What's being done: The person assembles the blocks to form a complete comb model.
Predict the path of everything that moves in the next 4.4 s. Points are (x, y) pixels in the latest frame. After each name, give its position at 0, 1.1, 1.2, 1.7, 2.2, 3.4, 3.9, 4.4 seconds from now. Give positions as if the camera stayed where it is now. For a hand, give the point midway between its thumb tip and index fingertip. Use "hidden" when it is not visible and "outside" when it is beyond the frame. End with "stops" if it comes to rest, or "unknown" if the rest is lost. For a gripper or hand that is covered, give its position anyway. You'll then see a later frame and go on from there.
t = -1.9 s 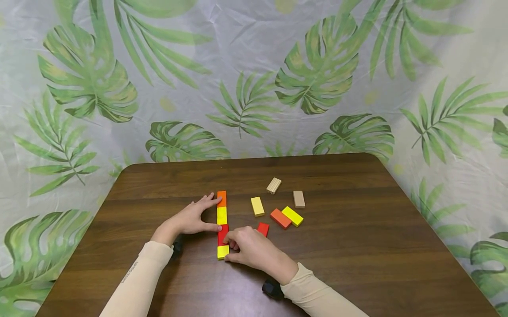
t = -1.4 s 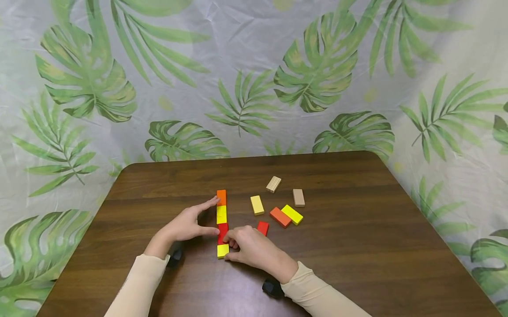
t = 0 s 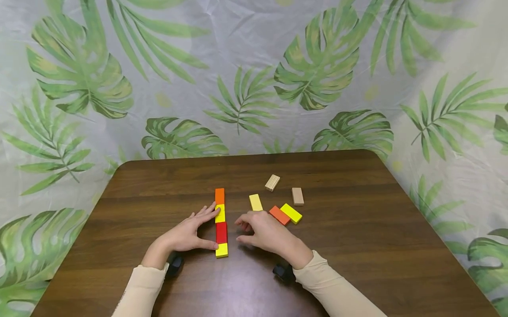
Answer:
orange block: (279, 215) (279, 215) (279, 215) (279, 215) (277, 217) (276, 217) (274, 216) (269, 221)
right hand: (241, 232) (281, 216) (281, 217) (281, 217) (278, 220) (280, 218) (279, 217) (273, 222)

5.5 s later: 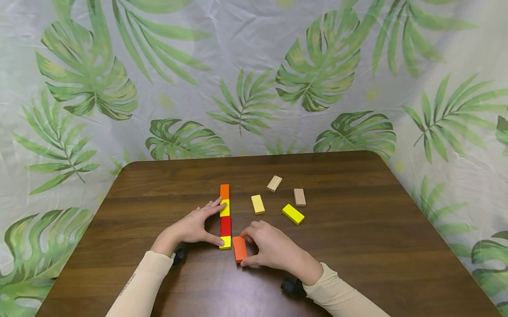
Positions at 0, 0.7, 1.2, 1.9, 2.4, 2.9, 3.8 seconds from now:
orange block: (240, 249) (229, 262) stops
right hand: (246, 250) (235, 262) (233, 263) (232, 261) (232, 262) (232, 260) (232, 256)

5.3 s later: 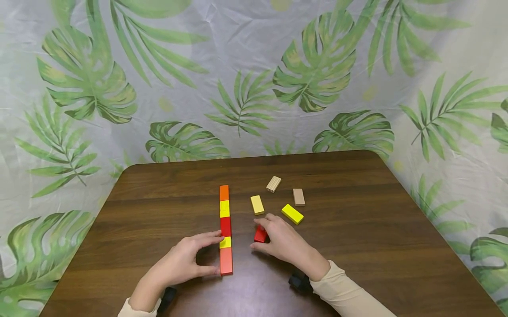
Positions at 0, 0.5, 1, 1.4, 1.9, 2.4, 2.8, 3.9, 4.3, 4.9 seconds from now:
red block: (260, 233) (261, 232) (261, 232) (261, 232) (258, 237) (250, 254) (243, 267) (230, 288) stops
right hand: (257, 234) (265, 231) (267, 234) (269, 235) (266, 238) (257, 254) (252, 267) (238, 287) stops

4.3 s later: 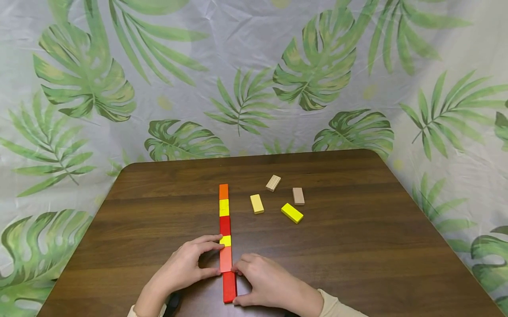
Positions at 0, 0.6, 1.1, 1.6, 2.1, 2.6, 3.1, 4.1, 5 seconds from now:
left hand: (228, 259) (228, 259) (228, 258) (227, 258) (224, 249) (221, 222) (226, 212) stops
right hand: (237, 286) (234, 287) (233, 288) (234, 287) (235, 283) (250, 247) (265, 216) (262, 211) (262, 202)

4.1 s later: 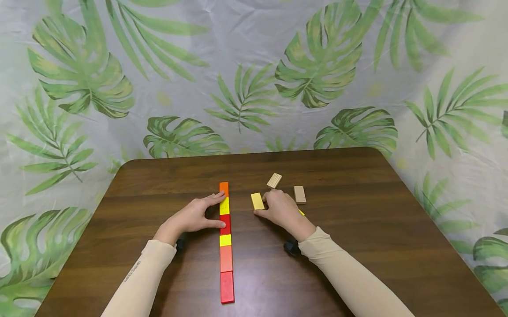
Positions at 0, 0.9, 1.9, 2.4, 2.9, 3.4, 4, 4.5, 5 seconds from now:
pale yellow block: (257, 202) (252, 197) (238, 185) stops
right hand: (263, 210) (263, 201) (249, 186) (247, 183) (246, 183) (254, 179) (282, 171) (281, 177) (283, 180)

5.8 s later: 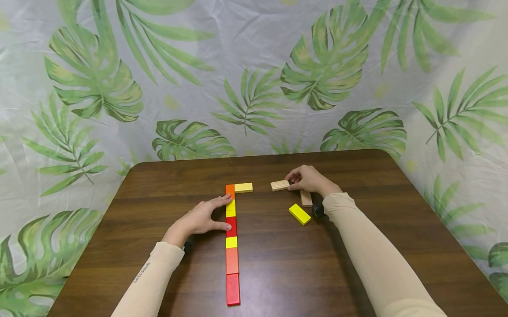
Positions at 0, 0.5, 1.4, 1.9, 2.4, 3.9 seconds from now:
light natural wood block: (279, 185) (278, 185) (265, 193) (256, 196) (248, 198) (244, 200)
right hand: (289, 184) (288, 185) (276, 193) (267, 196) (260, 198) (256, 201)

